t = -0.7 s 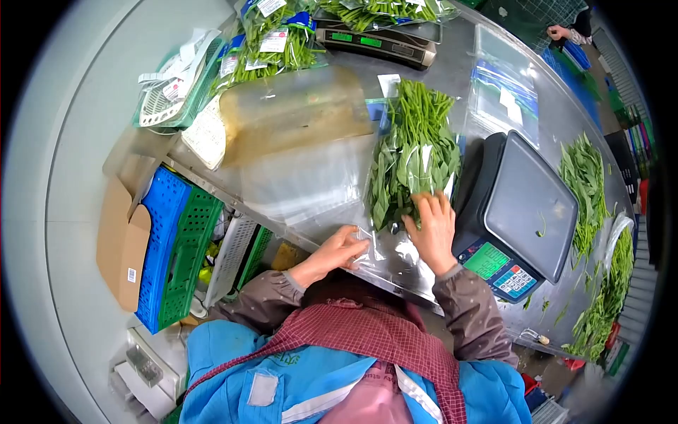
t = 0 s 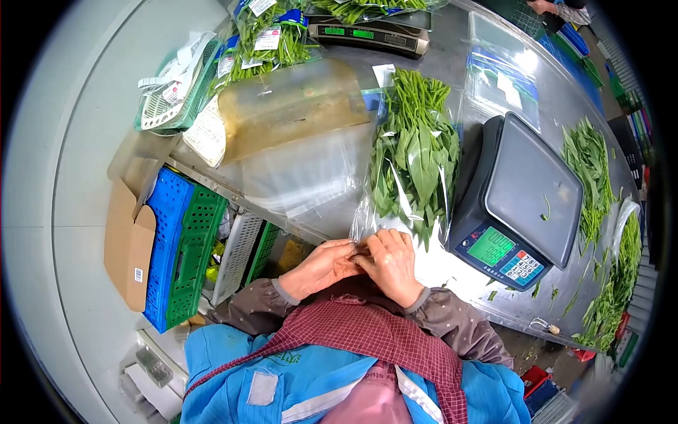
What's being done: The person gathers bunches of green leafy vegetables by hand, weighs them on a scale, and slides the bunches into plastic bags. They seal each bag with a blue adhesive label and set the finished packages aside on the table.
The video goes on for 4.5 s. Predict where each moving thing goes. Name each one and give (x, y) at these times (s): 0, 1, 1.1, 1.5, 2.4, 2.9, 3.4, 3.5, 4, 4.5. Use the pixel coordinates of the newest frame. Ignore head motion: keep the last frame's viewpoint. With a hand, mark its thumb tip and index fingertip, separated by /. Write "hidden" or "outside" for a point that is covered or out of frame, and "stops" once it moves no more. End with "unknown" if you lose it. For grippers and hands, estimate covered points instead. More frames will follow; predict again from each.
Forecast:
clear plastic bag of leafy greens with blue band: (413, 161) (417, 167) (412, 169) (408, 169) (397, 140) (391, 172) stops
left hand: (352, 243)/(367, 246) (361, 233)/(382, 225) (353, 238)/(372, 231) (342, 195)/(355, 215) (320, 141)/(339, 156) (347, 205)/(348, 200) (359, 207)/(363, 203) (366, 207)/(369, 201) (376, 220)/(383, 207) (368, 230)/(377, 212)
right hand: (362, 256)/(370, 249) (445, 254)/(441, 244) (440, 253)/(440, 245) (451, 214)/(451, 220) (519, 167)/(505, 135) (421, 222)/(440, 204) (416, 225)/(432, 209) (415, 225)/(431, 209) (419, 227)/(430, 209) (421, 224)/(426, 209)

